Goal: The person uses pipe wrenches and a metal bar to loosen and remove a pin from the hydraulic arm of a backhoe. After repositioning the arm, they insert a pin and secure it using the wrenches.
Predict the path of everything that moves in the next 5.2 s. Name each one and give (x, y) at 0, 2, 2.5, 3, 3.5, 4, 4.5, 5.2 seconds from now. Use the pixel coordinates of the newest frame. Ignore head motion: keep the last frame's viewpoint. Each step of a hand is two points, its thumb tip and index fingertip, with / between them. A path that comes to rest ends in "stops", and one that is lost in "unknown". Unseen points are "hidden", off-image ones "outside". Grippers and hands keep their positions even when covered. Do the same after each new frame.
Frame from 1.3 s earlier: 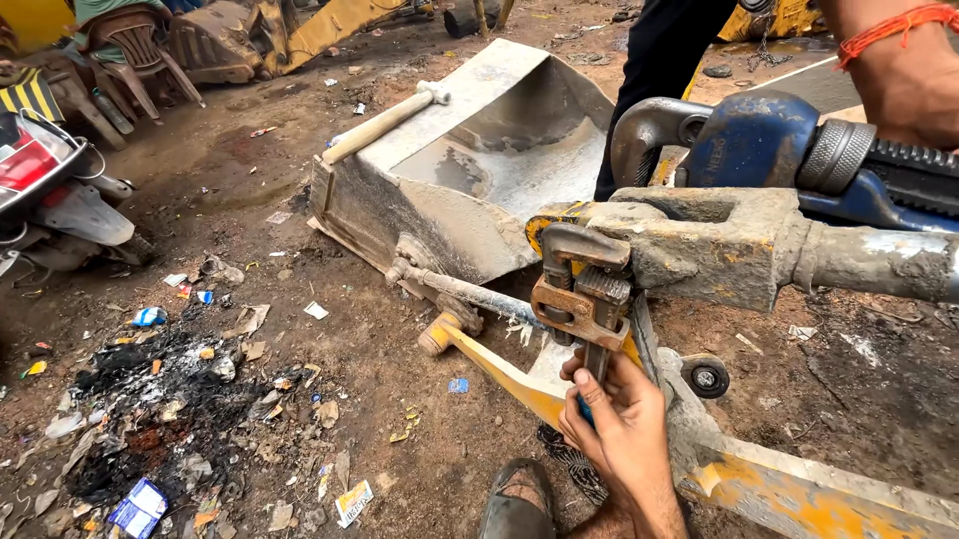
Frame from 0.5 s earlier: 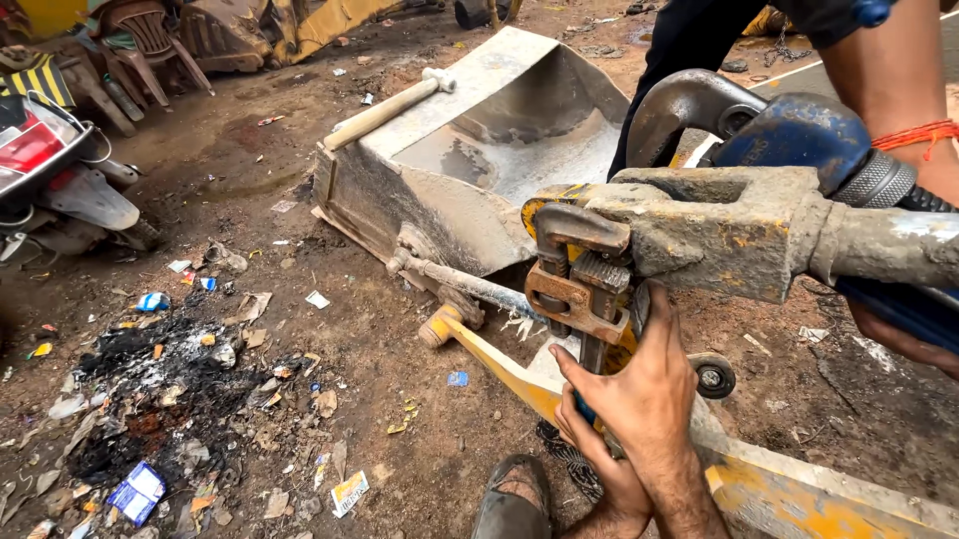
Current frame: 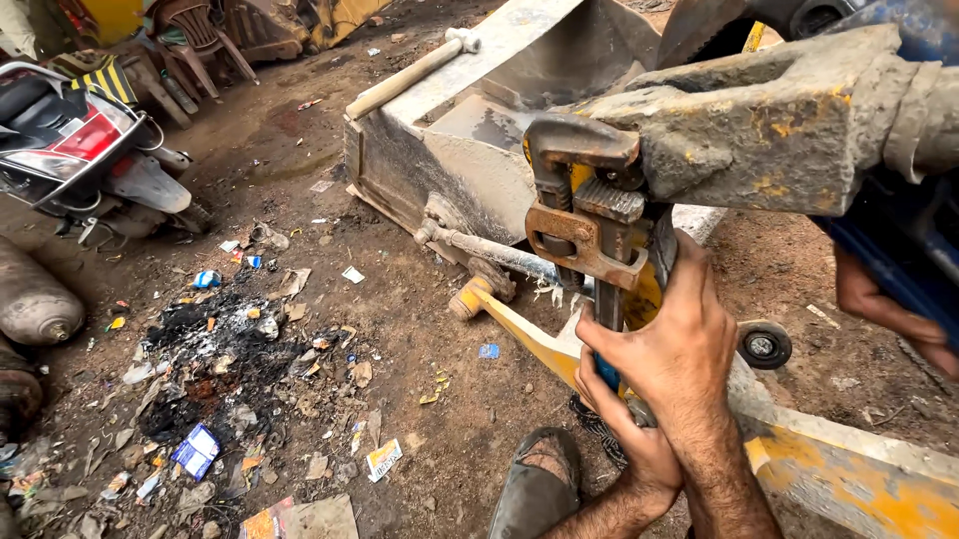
small rusty pipe wrench with blue handle: (607, 269) (623, 253) (631, 257) (646, 272) (603, 315) (593, 318) (604, 296) (614, 302)
left hand: (697, 384)/(590, 346) (681, 371)/(610, 342) (683, 371)/(613, 336) (675, 383)/(619, 351) (660, 390)/(592, 357) (657, 392)/(595, 357) (658, 404)/(597, 367) (664, 406)/(607, 370)

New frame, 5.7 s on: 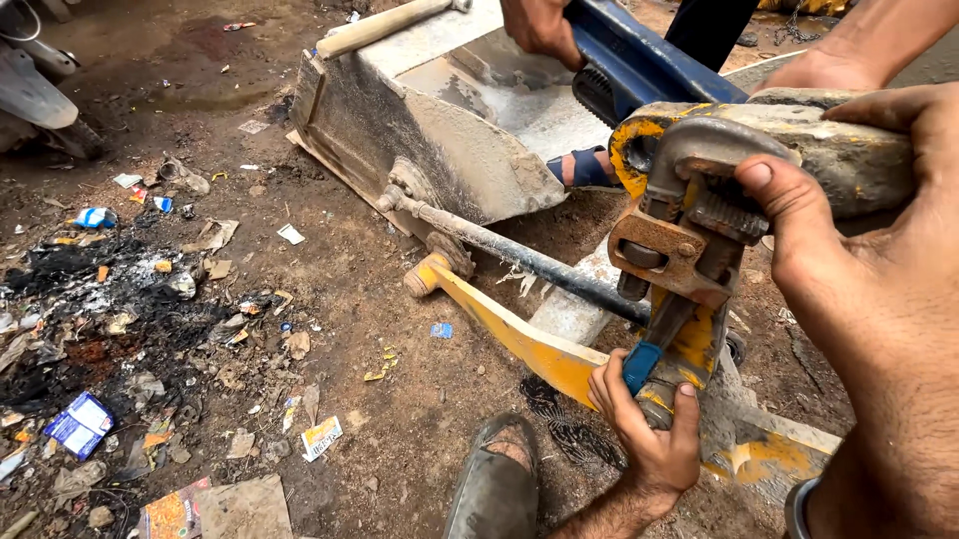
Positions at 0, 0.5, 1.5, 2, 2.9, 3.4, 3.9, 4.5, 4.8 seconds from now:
small rusty pipe wrench with blue handle: (686, 277) (667, 276) (673, 265) (674, 268) (672, 278) (641, 281) (631, 272) (609, 269) (610, 271)
left hand: (685, 386)/(624, 351) (678, 379)/(614, 347) (690, 373)/(621, 340) (687, 373)/(619, 342) (677, 386)/(619, 347) (593, 369)/(588, 349) (573, 359)/(576, 344) (570, 367)/(569, 351) (574, 364)/(571, 350)
right hand: (759, 155)/(849, 110) (731, 180)/(863, 110) (761, 194)/(873, 136) (748, 177)/(894, 101) (747, 169)/(866, 124) (711, 189)/(811, 141) (713, 185)/(786, 156) (666, 174)/(764, 127) (661, 173)/(739, 155)

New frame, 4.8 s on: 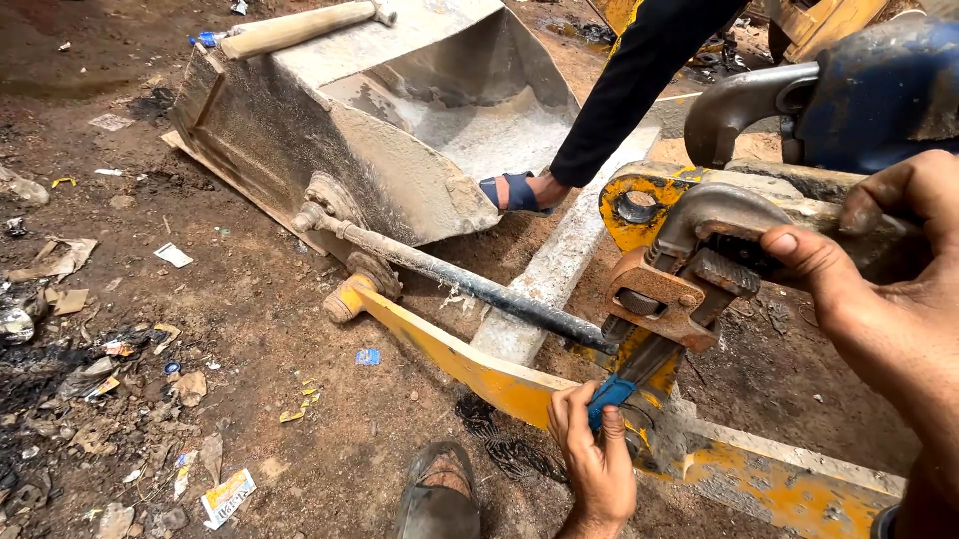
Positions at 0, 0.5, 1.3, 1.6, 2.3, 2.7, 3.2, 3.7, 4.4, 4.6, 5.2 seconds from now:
small rusty pipe wrench with blue handle: (674, 314) (672, 313) (671, 311) (670, 311) (659, 314) (661, 314) (662, 311) (661, 308) (654, 303) stops
left hand: (614, 402)/(597, 385) (610, 403)/(597, 385) (611, 399)/(596, 381) (610, 398)/(598, 382) (592, 382)/(600, 383) (594, 382)/(603, 382) (667, 436)/(586, 370) (650, 416)/(586, 377) stops
right hand: (774, 235)/(851, 226) (770, 241)/(854, 227) (765, 231)/(845, 242) (767, 229)/(843, 243) (759, 250)/(853, 272) (755, 253)/(850, 284) (745, 245)/(846, 281) (747, 234)/(838, 271) (742, 226)/(823, 239) (751, 226)/(820, 261) (751, 211)/(813, 251)

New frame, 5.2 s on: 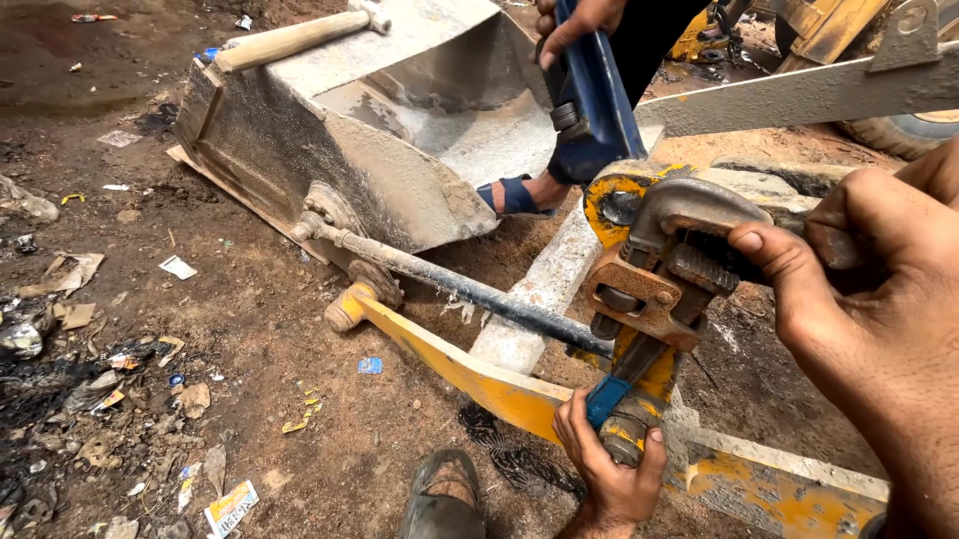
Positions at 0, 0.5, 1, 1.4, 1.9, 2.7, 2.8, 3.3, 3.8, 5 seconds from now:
small rusty pipe wrench with blue handle: (656, 314) (651, 305) (659, 295) (667, 299) (673, 299) (669, 299) (667, 299) (665, 299) (640, 298) (535, 389)
left hand: (658, 428)/(586, 389) (660, 423)/(583, 383) (667, 415)/(588, 377) (673, 416)/(592, 378) (678, 417)/(598, 375) (677, 414)/(597, 375) (678, 414)/(598, 375) (674, 417)/(596, 373) (658, 418)/(577, 375) (544, 414)/(569, 397)
right hand: (745, 232)/(809, 274) (739, 240)/(840, 221) (757, 230)/(847, 212) (779, 228)/(862, 198) (776, 223)/(863, 216) (766, 217)/(844, 223) (760, 217)/(852, 237) (762, 212)/(836, 221) (722, 217)/(822, 207) (558, 429)/(551, 402)

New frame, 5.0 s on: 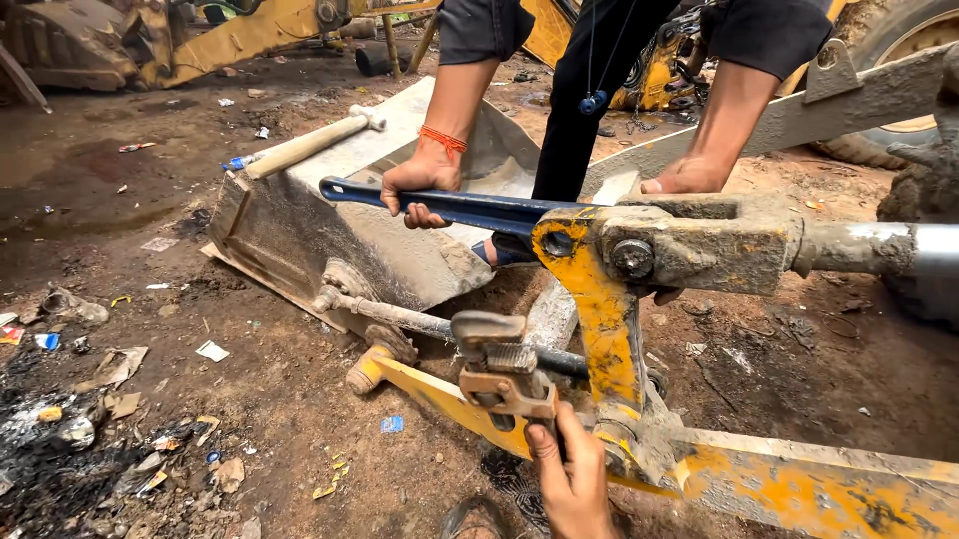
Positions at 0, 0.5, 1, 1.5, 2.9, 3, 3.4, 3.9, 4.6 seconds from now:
small rusty pipe wrench with blue handle: (527, 407) (630, 470) (717, 496) (656, 466) (672, 478) (668, 477) (699, 495) (609, 380) (648, 329)
left hand: (538, 429)/(558, 411) (479, 358)/(466, 304) (590, 376)/(619, 322) (572, 326)/(569, 295) (509, 291)/(489, 257) (523, 308)/(501, 269) (572, 361)/(561, 325) (584, 303)/(591, 279) (612, 255)/(613, 213)
right hand: (531, 423)/(527, 405) (620, 504)/(618, 465) (706, 517)/(720, 481) (656, 498)/(656, 473) (666, 505)/(673, 479) (661, 507)/(666, 482) (689, 525)/(692, 496) (628, 409)/(634, 396) (663, 361)/(658, 356)

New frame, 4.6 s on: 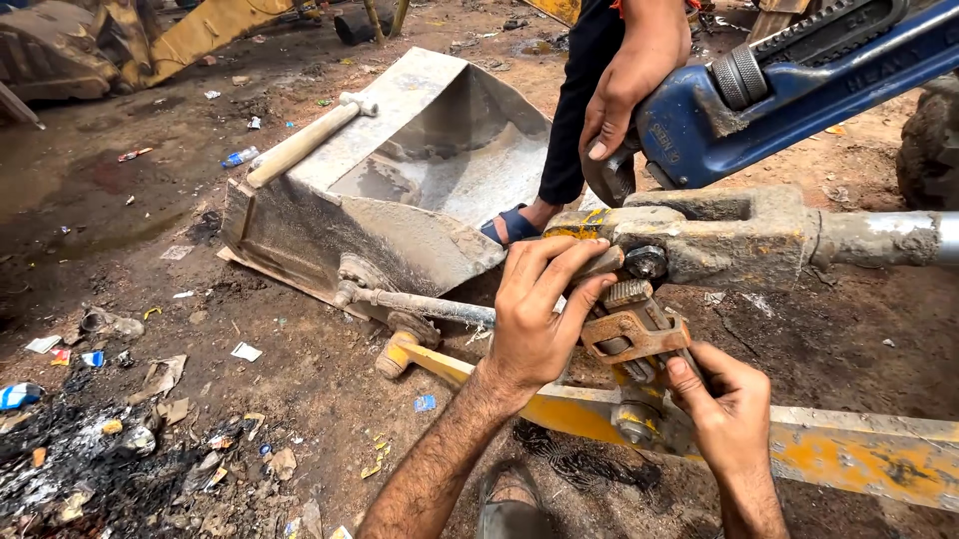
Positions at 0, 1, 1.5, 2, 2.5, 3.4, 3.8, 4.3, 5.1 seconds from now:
small rusty pipe wrench with blue handle: (652, 341) (669, 333) (662, 332) (660, 331) (683, 332) (693, 335) (704, 340) (704, 346) (723, 336)
left hand: (604, 281)/(600, 240) (649, 266)/(648, 238) (640, 264)/(647, 239) (638, 266)/(654, 240) (674, 258)/(691, 235) (686, 264)/(676, 241) (751, 289)/(692, 215) (744, 282)/(701, 221) (749, 279)/(705, 221)
right hand: (672, 361)/(667, 355) (680, 364)/(672, 362) (674, 346)/(671, 341) (663, 353)/(658, 335) (670, 356)/(664, 340) (673, 364)/(719, 351) (686, 365)/(726, 348) (669, 390)/(676, 361) (690, 374)/(715, 352)

